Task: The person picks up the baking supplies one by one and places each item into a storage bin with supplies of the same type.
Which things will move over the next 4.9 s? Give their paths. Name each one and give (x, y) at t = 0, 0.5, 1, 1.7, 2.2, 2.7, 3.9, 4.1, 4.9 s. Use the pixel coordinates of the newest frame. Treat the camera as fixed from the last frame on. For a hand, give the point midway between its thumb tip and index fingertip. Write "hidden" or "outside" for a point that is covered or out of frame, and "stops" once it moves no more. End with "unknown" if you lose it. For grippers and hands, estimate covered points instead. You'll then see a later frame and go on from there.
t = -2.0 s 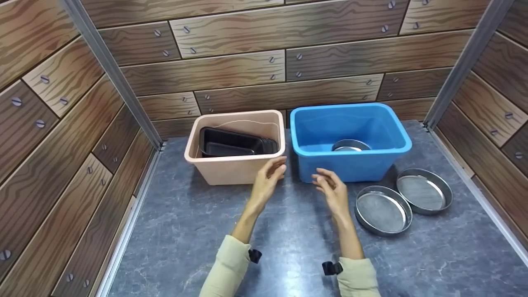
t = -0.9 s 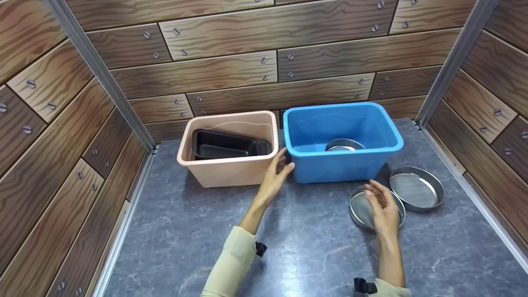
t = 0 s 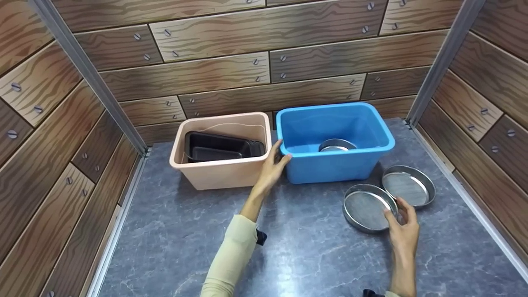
round metal sieve: (370, 208) (370, 208) (370, 208) (371, 208) (371, 208) (369, 205) (372, 192) (373, 190) (375, 178)
right hand: (394, 205) (395, 212) (393, 213) (394, 215) (395, 213) (394, 214) (397, 205) (399, 203) (400, 192)

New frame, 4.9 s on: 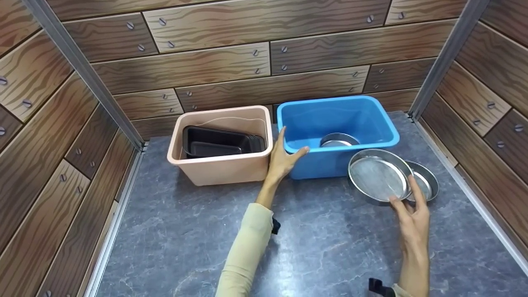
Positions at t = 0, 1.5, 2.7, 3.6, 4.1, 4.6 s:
round metal sieve: (380, 176) (361, 143) (349, 126) (343, 124) stops
right hand: (404, 189) (383, 152) (368, 135) (361, 129) (358, 128) (355, 128)

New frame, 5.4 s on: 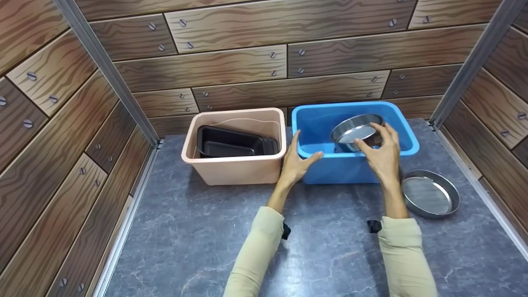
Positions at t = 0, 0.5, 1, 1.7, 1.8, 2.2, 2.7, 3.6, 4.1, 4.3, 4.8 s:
round metal sieve: (356, 131) (357, 142) (359, 146) stops
right hand: (368, 137) (367, 140) (370, 140) (370, 145) (371, 146) (374, 148) (379, 154) (395, 169) (402, 174) (405, 177) (415, 185)

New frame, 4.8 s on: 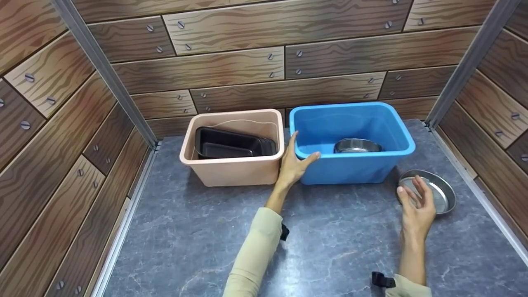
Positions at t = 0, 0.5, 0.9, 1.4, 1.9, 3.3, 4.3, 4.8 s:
right hand: (412, 185) (421, 192) (430, 195) (438, 199) (447, 204) stops

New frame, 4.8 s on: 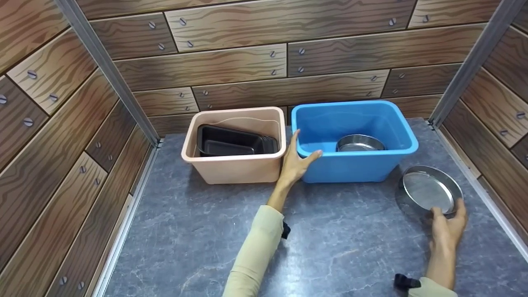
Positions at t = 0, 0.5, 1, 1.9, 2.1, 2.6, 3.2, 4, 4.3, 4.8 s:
round metal sieve: (431, 191) (434, 188) (443, 182) (450, 165) (440, 160) (417, 149) (398, 138) (383, 132) (375, 131) (371, 130)
right hand: (449, 204) (452, 202) (463, 198) (467, 182) (458, 176) (437, 165) (417, 152) (401, 145) (395, 143) (390, 139)

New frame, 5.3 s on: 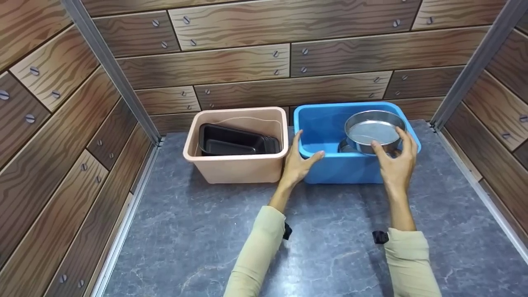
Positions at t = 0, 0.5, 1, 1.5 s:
round metal sieve: (375, 132) (365, 134) (338, 151) (338, 151)
right hand: (388, 139) (385, 142) (384, 145) (379, 147)

